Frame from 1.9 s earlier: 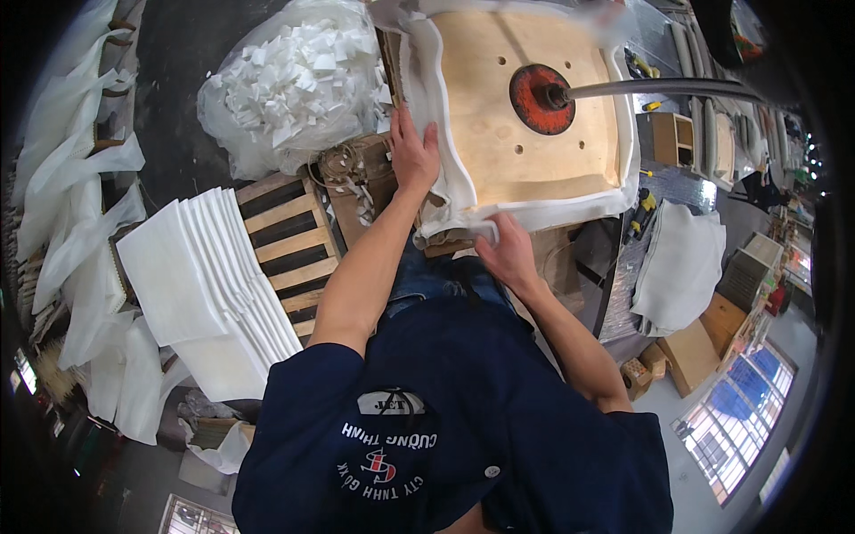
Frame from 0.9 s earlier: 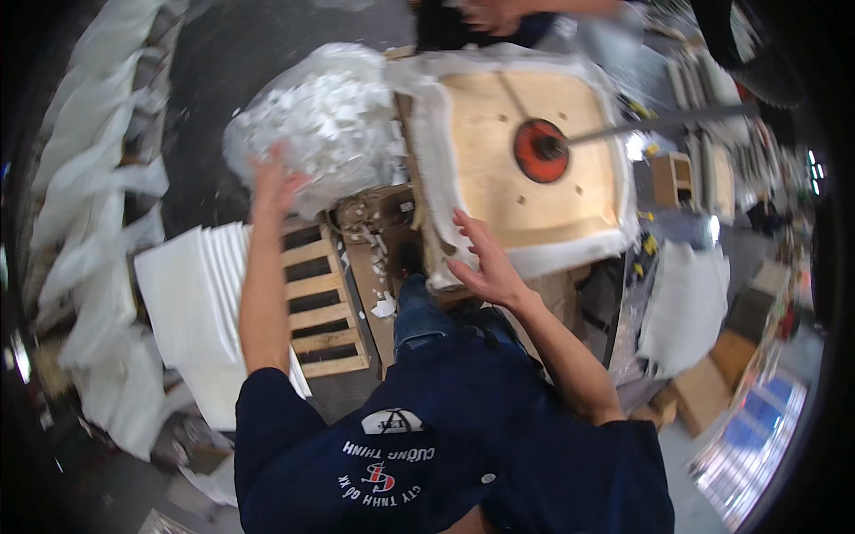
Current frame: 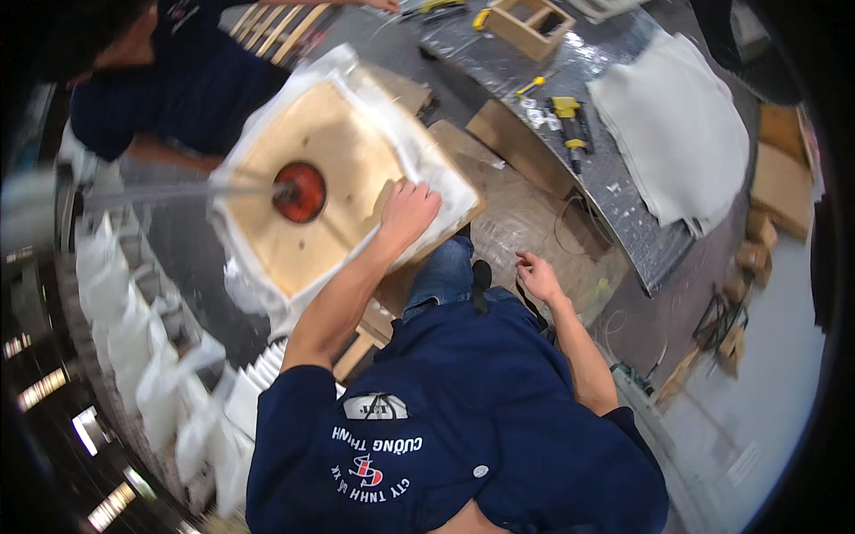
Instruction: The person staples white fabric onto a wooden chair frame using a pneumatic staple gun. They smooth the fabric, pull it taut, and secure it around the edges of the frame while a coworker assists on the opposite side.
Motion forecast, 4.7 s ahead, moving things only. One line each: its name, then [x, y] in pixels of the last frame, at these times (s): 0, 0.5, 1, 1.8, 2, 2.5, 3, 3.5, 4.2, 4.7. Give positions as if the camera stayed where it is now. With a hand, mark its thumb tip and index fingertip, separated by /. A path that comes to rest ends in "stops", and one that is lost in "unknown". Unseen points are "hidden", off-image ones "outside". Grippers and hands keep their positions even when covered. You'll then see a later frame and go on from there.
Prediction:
wooden chair seat with white fabric and padding: [327, 194] [357, 149] [344, 160] [326, 151] [334, 169] [339, 174] [339, 169] [340, 163] [335, 162] [334, 166]
yellow pneumatic staple gun: [570, 128] [570, 128] [567, 121] [531, 263] [508, 271] [459, 256] [448, 221] [444, 218] [437, 217] [409, 210]
left hand: [439, 205]/[431, 200] [525, 220]/[525, 216] [418, 249]/[403, 201] [472, 135]/[467, 125] [423, 229]/[414, 202] [435, 188]/[424, 188] [421, 179]/[408, 188] [419, 187]/[413, 188] [426, 180]/[409, 177] [425, 182]/[408, 176]
right hand: [521, 267]/[517, 252] [559, 206]/[559, 199] [556, 130]/[577, 110] [519, 274]/[522, 272] [492, 283]/[502, 269] [445, 276]/[462, 242] [433, 235]/[440, 229] [430, 235]/[447, 213] [420, 240]/[441, 213] [402, 230]/[425, 195]

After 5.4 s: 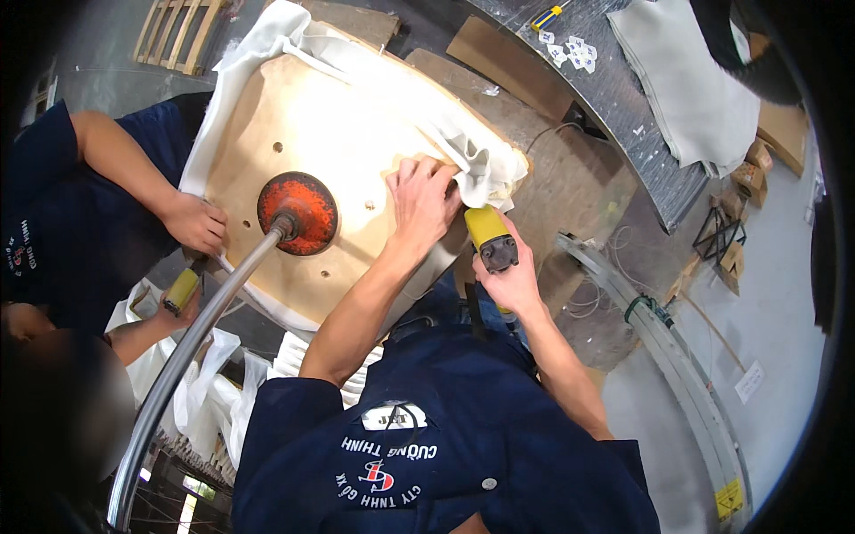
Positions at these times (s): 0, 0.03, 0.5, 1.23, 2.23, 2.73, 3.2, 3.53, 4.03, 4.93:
wooden chair seat with white fabric and padding: [334, 174] [333, 174] [336, 177] [330, 173] [324, 170] [327, 181] [336, 185] [333, 190] [345, 212] [354, 225]
yellow pneumatic staple gun: [490, 240] [490, 242] [491, 237] [490, 213] [477, 194] [462, 177] [645, 142] [593, 120] [478, 120] [474, 88]
left hand: [455, 187]/[458, 172] [456, 186]/[459, 170] [456, 179]/[462, 167] [451, 157]/[446, 152] [441, 142]/[432, 135] [395, 132]/[395, 127] [463, 177]/[467, 156] [459, 177]/[459, 154] [408, 202]/[395, 201] [406, 195]/[400, 198]
right hand: [475, 260]/[490, 209] [474, 260]/[490, 209] [478, 250]/[491, 207] [466, 212]/[467, 196] [453, 197]/[455, 188] [439, 175]/[446, 160] [640, 167]/[636, 98] [604, 142]/[580, 98] [509, 120]/[456, 122] [503, 87]/[454, 97]

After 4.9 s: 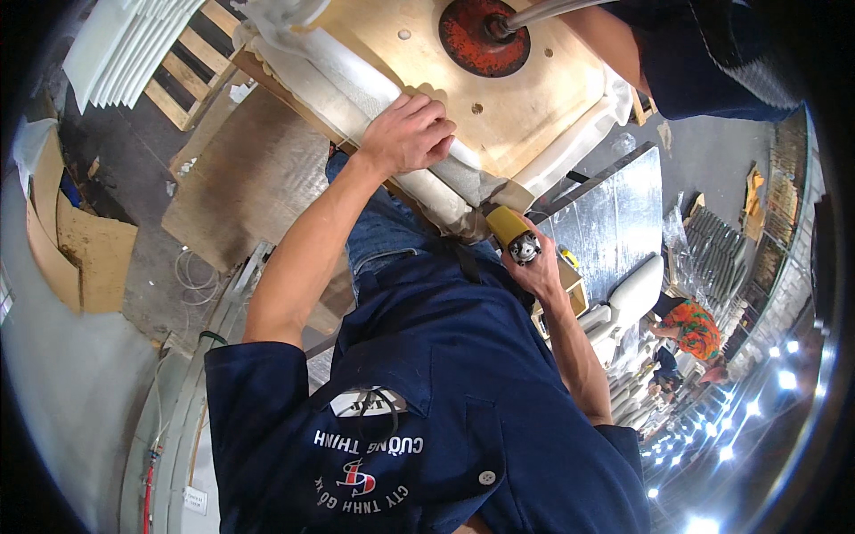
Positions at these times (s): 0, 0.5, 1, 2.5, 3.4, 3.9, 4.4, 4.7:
wooden chair seat with white fabric and padding: [448, 80] [456, 73] [489, 74] [494, 66] [459, 59] [453, 68] [461, 56] [458, 61]
yellow pneumatic staple gun: [510, 232] [508, 236] [519, 275] [519, 259] [511, 226] [507, 227] [521, 235] [523, 229]
left hand: [447, 140]/[447, 133] [448, 141]/[454, 132] [490, 222]/[489, 212] [480, 206]/[470, 202] [476, 185]/[476, 179] [477, 190]/[476, 180] [485, 186]/[484, 174] [483, 184]/[484, 173]
right hand: [505, 254]/[508, 214] [503, 260]/[508, 218] [504, 288]/[529, 257] [510, 274]/[528, 240] [504, 243]/[512, 202] [501, 245]/[507, 199] [516, 254]/[521, 211] [517, 249]/[522, 204]

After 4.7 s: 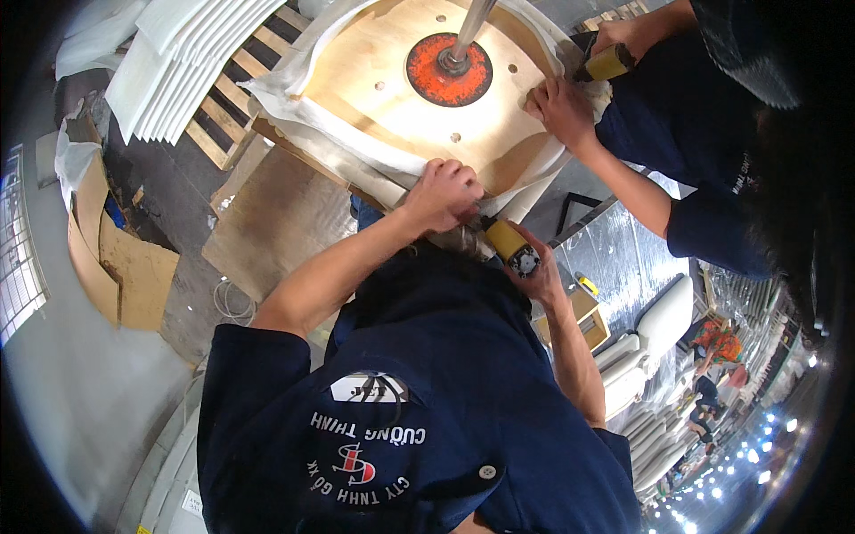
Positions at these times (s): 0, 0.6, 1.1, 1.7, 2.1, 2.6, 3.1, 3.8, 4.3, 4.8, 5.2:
wooden chair seat with white fabric and padding: [427, 96] [427, 96] [426, 94] [426, 98] [427, 94] [441, 92] [420, 94] [404, 84] [412, 84] stops
yellow pneumatic staple gun: [510, 247] [502, 240] [505, 237] [496, 231] [497, 216] [466, 332] [330, 291] [271, 281] [279, 266] [308, 212] [307, 207]
left hand: [469, 208]/[469, 197] [470, 208]/[466, 202] [465, 210]/[464, 201] [463, 209]/[462, 200] [466, 213]/[465, 201] [467, 204]/[485, 203] [325, 136]/[334, 136] [314, 191]/[323, 171] [320, 183]/[320, 170] [327, 165]/[324, 151] [330, 167]/[326, 152]
right hand: [507, 267]/[506, 222] [500, 260]/[497, 216] [502, 256]/[501, 212] [500, 251]/[496, 207] [499, 242]/[499, 198] [447, 334]/[471, 315] [314, 298]/[349, 281] [253, 278]/[290, 277] [261, 268]/[299, 261] [301, 240]/[326, 192] [296, 225]/[323, 185]

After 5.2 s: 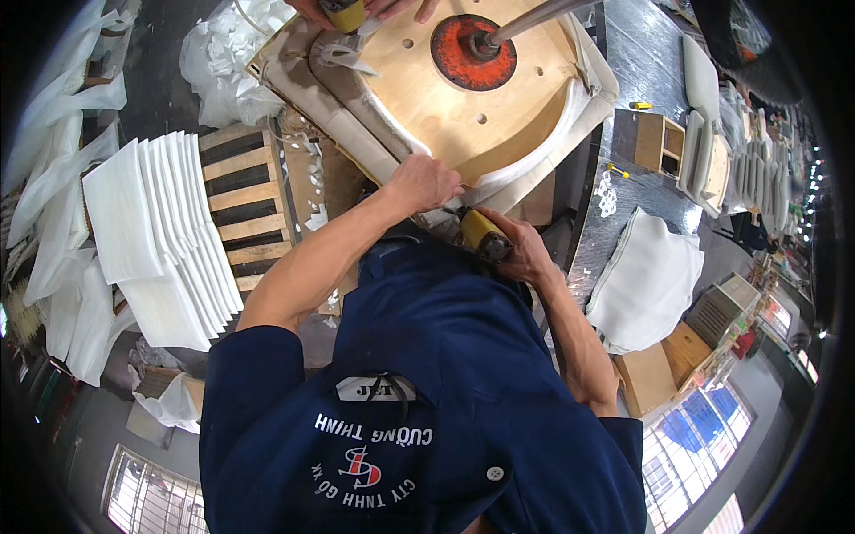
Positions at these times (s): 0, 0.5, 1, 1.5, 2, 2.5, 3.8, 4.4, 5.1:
wooden chair seat with white fabric and padding: [457, 87] [454, 85] [456, 83] [454, 86] [455, 86] [476, 71] [481, 67] [473, 73] [471, 73]
yellow pneumatic staple gun: [484, 235] [474, 231] [490, 239] [481, 227] [483, 211] [536, 194] [603, 103] [593, 121] [567, 151]
left hand: [462, 193]/[442, 186] [460, 192]/[446, 181] [453, 196]/[448, 188] [456, 195]/[446, 188] [450, 190]/[438, 186] [472, 176]/[479, 160] [550, 163]/[571, 135] [531, 163]/[551, 121] [511, 150]/[519, 113]
right hand: [488, 255]/[479, 211] [478, 251]/[473, 206] [494, 261]/[489, 214] [483, 242]/[477, 196] [483, 230]/[482, 182] [530, 210]/[533, 184] [597, 116]/[593, 108] [584, 139]/[582, 130] [554, 166]/[558, 156]

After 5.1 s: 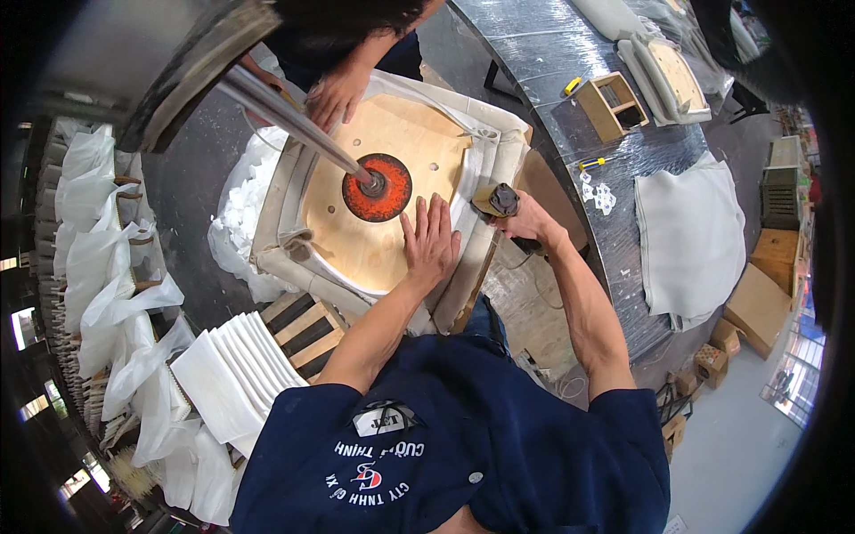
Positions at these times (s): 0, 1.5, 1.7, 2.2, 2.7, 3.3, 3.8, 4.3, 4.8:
wooden chair seat with white fabric and padding: [387, 200] [377, 217] stops
yellow pneumatic staple gun: [498, 204] [463, 286] [460, 291] [483, 296] [475, 307] [461, 308] [456, 304] [451, 299] [447, 298]
left hand: [456, 235]/[442, 203] [413, 322]/[414, 314] [411, 338]/[414, 321] [440, 316]/[439, 315] [428, 326]/[427, 324] [423, 332]/[423, 326] [425, 332]/[425, 324] [427, 332]/[430, 322] [433, 329]/[432, 323]
right hand: [494, 225]/[494, 213] [462, 305]/[455, 268] [462, 308]/[451, 273] [490, 310]/[470, 282] [490, 316]/[451, 292] [480, 315]/[438, 300] unknown

